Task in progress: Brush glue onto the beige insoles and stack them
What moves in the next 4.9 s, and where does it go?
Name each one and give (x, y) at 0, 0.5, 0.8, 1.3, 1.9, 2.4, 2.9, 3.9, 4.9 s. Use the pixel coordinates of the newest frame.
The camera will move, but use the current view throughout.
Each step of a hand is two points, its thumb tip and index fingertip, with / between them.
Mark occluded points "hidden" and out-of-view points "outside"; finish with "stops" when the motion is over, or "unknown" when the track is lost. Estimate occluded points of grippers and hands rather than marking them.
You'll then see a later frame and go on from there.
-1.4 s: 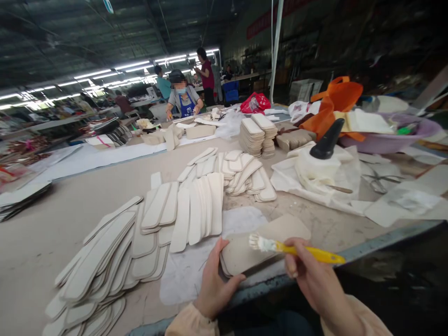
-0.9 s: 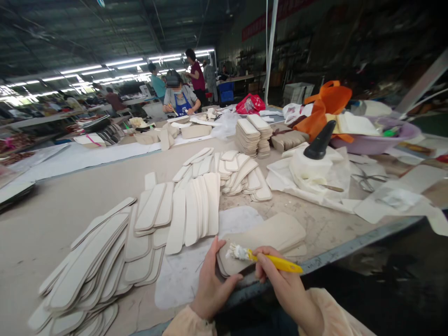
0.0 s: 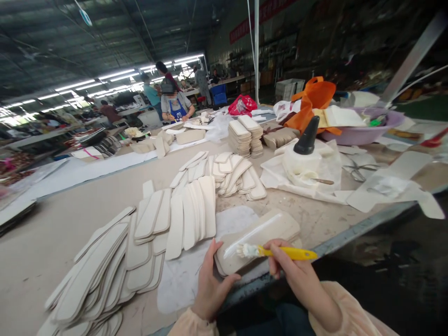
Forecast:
yellow-handled glue brush: (277, 252) (284, 242) (312, 226) (283, 235) (303, 234) (257, 262) (269, 255) (316, 228) (329, 230)
left hand: (233, 273)/(214, 241) (232, 271)/(213, 242) (231, 269)/(213, 241) (230, 268)/(214, 243) (232, 272)/(216, 243) (231, 273)/(212, 241) (232, 273)/(211, 240) (230, 270)/(211, 240) (221, 273)/(208, 247)
right hand: (273, 245)/(265, 249) (278, 234)/(275, 242) (305, 218)/(301, 226) (279, 229)/(273, 234) (298, 228)/(290, 229) (253, 259)/(245, 262) (261, 253)/(254, 253) (309, 222)/(301, 222) (318, 225)/(310, 222)

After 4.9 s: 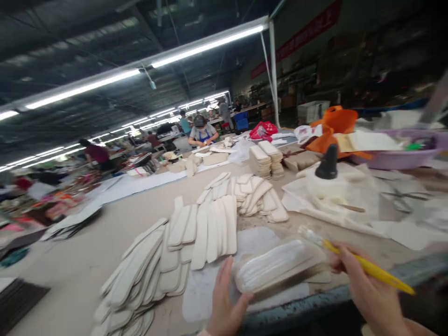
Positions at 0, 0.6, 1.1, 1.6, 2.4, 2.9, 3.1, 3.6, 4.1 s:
yellow-handled glue brush: (350, 257) (334, 250) (321, 244) (322, 240) (327, 243) (315, 243) (312, 243) (310, 240) (308, 241)
white insole pad: (200, 239) (197, 236) (204, 247) (258, 256) (278, 258) (274, 263) (271, 263) stops
left hand: (240, 290)/(228, 261) (200, 266)/(200, 258) (186, 260)/(191, 260) (231, 256)/(234, 264) (239, 261)/(238, 272) (239, 262)/(236, 271) (232, 260)/(231, 266) (237, 275)/(232, 270) (238, 274)/(233, 269)

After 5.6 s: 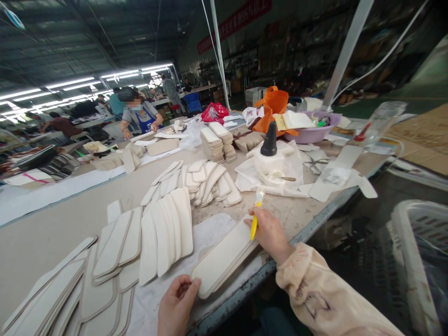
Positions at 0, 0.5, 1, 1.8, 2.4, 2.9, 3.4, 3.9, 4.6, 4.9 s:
yellow-handled glue brush: (255, 217) (226, 259) (253, 226) (258, 239) (261, 251) (254, 269) (251, 274) (239, 278) (220, 288) (223, 275)
beige insole: (225, 258) (225, 258) (225, 258) (214, 253) (203, 266) (183, 286) (179, 297) (176, 289) (147, 277) (105, 247)
white insole pad: (224, 256) (225, 255) (225, 255) (213, 249) (204, 262) (184, 280) (180, 291) (176, 285) (146, 274) (104, 245)
right hand: (250, 219)/(248, 215) (219, 288)/(219, 264) (245, 236)/(243, 221) (241, 247)/(248, 242) (243, 262)/(250, 253) (235, 280)/(245, 274) (231, 283)/(240, 275) (220, 289)/(229, 278) (203, 296)/(210, 290) (209, 283)/(213, 280)

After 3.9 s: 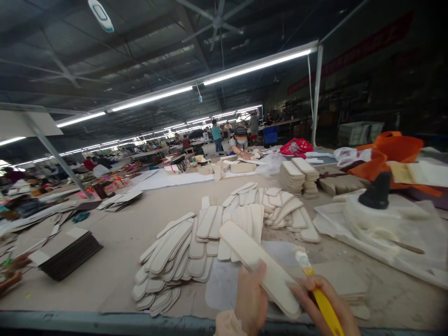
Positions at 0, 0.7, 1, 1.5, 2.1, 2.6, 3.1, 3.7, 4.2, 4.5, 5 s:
yellow-handled glue brush: (318, 294) (296, 292) (298, 285) (327, 281) (312, 285) (314, 281) (374, 280) (313, 291) (382, 286) (382, 293) (321, 298)
beige insole: (260, 267) (234, 250) (209, 220) stops
white insole pad: (260, 265) (234, 248) (209, 218) stops
left hand: (261, 259)/(262, 254) (230, 241)/(224, 230) (212, 211)/(210, 207) (232, 241)/(229, 228) (279, 300)/(269, 265) (278, 296)/(266, 260) (277, 294)/(266, 259) (276, 297)/(263, 258) (276, 294)/(264, 259) stops
right hand: (297, 290)/(307, 290) (278, 288)/(285, 288) (284, 283)/(287, 283) (308, 277)/(313, 279) (306, 280)/(298, 283) (307, 271)/(304, 282) (362, 269)/(356, 274) (304, 282)/(301, 292) (368, 275)/(361, 281) (366, 283)/(359, 281) (315, 290)/(309, 297)

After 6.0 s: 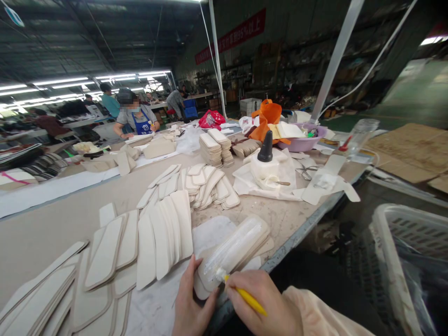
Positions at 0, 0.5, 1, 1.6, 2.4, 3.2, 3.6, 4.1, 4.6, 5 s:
yellow-handled glue brush: (240, 292) (291, 235) (290, 238) (286, 235) (281, 223) (258, 223) (259, 221) (263, 215) (249, 236) (257, 228)
white insole pad: (146, 250) (146, 250) (146, 252) (139, 243) (241, 252) (230, 252) (231, 252) stops
left hand: (212, 286)/(194, 257) (213, 293)/(195, 262) (152, 282)/(151, 265) (116, 279)/(123, 277) (211, 271)/(210, 271) (205, 271)/(203, 284) (206, 271)/(202, 282) (207, 270)/(201, 264) stops
right hand: (231, 290)/(232, 304) (278, 229)/(276, 227) (278, 235)/(276, 229) (277, 234)/(272, 224) (267, 228)/(276, 219) (249, 230)/(252, 220) (252, 227)/(252, 216) (257, 221)/(256, 210) (242, 241)/(240, 236) (248, 235)/(251, 227)

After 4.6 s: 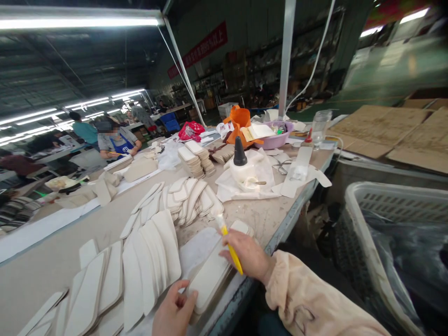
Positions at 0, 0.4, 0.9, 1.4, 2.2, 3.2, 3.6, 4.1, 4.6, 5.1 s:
yellow-handled glue brush: (230, 245) (238, 234) (248, 221) (248, 222) (207, 293) (212, 287) (226, 266) (227, 263) (237, 248) (234, 242)
beige insole: (220, 267) (220, 267) (220, 267) (213, 271) outside outside outside outside outside outside
white insole pad: (218, 265) (218, 265) (218, 265) (212, 268) outside outside outside outside outside outside
left hand: (195, 288)/(190, 287) (195, 288)/(189, 286) (194, 288)/(189, 286) (190, 294)/(181, 276) outside outside outside outside outside outside
right hand: (223, 252)/(221, 247) (231, 244)/(232, 235) (242, 227)/(242, 220) (230, 232)/(240, 221) outside/(196, 297) (175, 325)/(204, 281) (195, 292)/(218, 266) (199, 282)/(220, 258) (214, 262)/(231, 245) (217, 250)/(227, 241)

